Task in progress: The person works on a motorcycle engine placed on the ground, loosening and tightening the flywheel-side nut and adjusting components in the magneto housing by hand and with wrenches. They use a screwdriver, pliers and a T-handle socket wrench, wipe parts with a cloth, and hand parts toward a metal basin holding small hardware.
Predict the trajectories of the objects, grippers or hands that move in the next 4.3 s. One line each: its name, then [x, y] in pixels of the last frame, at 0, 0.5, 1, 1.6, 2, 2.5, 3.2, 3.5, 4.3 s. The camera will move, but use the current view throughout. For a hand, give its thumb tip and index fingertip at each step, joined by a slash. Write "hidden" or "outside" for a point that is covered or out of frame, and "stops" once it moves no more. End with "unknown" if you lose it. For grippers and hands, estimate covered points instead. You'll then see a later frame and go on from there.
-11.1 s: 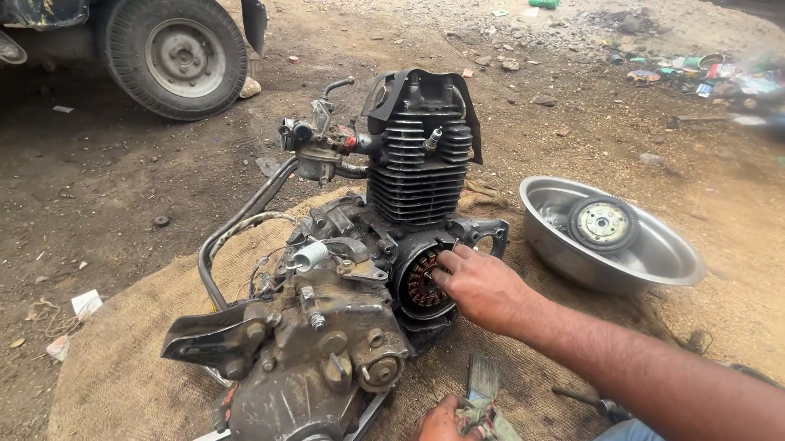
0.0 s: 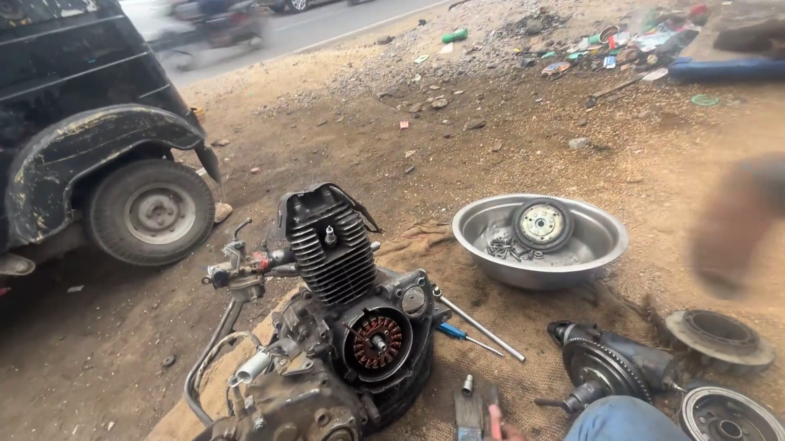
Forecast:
pink-handled pliers: [494, 414] [487, 418] [481, 421] [481, 421] [481, 421] [479, 424] [482, 413] stops

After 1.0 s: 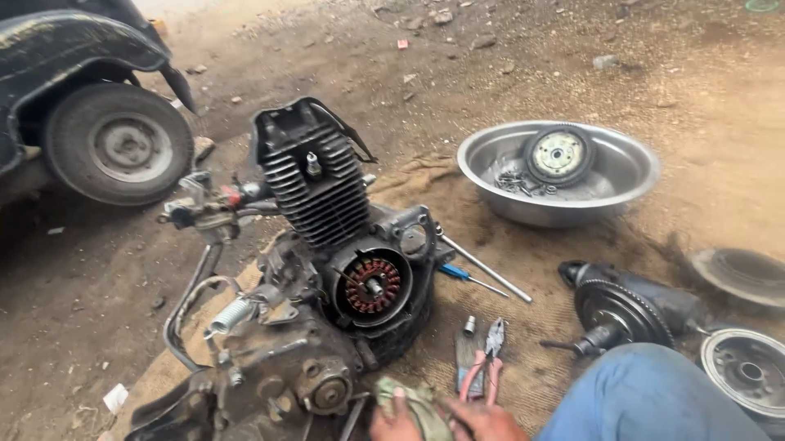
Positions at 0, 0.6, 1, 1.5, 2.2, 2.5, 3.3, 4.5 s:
green and yellow screwdriver: hidden outside [470, 420] [404, 415] [383, 389] [382, 388] [380, 386] [384, 376]
greenish cloth rag: [417, 409] [401, 415] outside outside hidden hidden hidden hidden
left hand: [411, 392]/[402, 392] [393, 403]/[375, 406] [414, 411]/[397, 423] [400, 399]/[404, 385] [370, 371]/[381, 354] [369, 370]/[381, 354] [367, 369]/[380, 353] [367, 350]/[375, 338]

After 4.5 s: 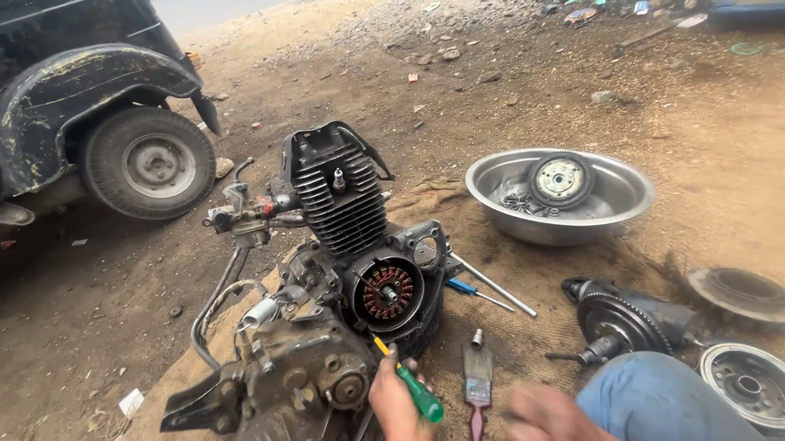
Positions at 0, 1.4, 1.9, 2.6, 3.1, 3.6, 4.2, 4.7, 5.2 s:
T-handle socket wrench: hidden hidden outside [502, 75] [310, 156] [313, 145] [361, 150] [345, 156] [368, 164]

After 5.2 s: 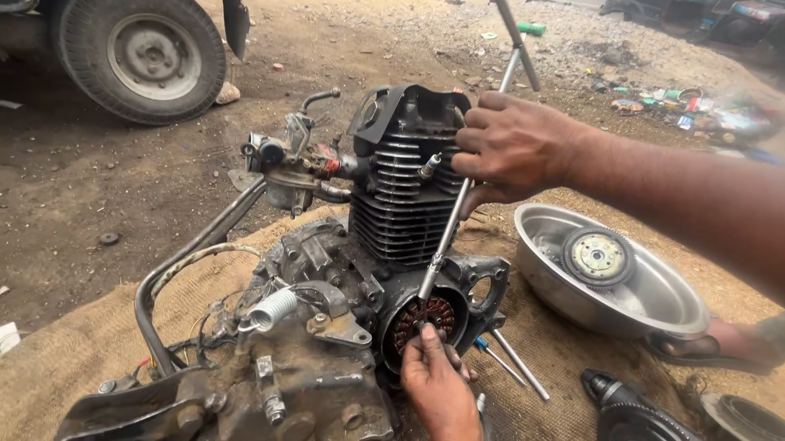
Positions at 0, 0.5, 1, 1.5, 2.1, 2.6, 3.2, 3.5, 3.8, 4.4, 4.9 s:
T-handle socket wrench: [471, 174] [482, 181] [505, 199] [496, 176] [631, 228] [597, 371] [499, 326] [497, 324] [497, 327] [495, 320] [595, 305]
long thin bolt: hidden hidden [429, 303] hidden hidden hidden [447, 341] [448, 341] [447, 342] [450, 332] [454, 328]
left hand: [427, 328]/[447, 341] [425, 327]/[444, 337] [424, 322]/[441, 331] [413, 325]/[427, 331] [448, 350]/[468, 364] [429, 351]/[445, 355] [425, 347]/[442, 348] [424, 347]/[444, 351] [422, 350]/[445, 351] [437, 343]/[451, 342] [437, 343]/[449, 344]
right hand: [464, 212]/[480, 162] [473, 217]/[498, 171] [491, 223]/[525, 195] [491, 223]/[516, 174] [644, 244]/[660, 223] [567, 378]/[571, 361] [464, 328]/[461, 324] [465, 329]/[461, 324] [463, 330]/[460, 325] [465, 322]/[462, 320] [593, 315]/[589, 291]

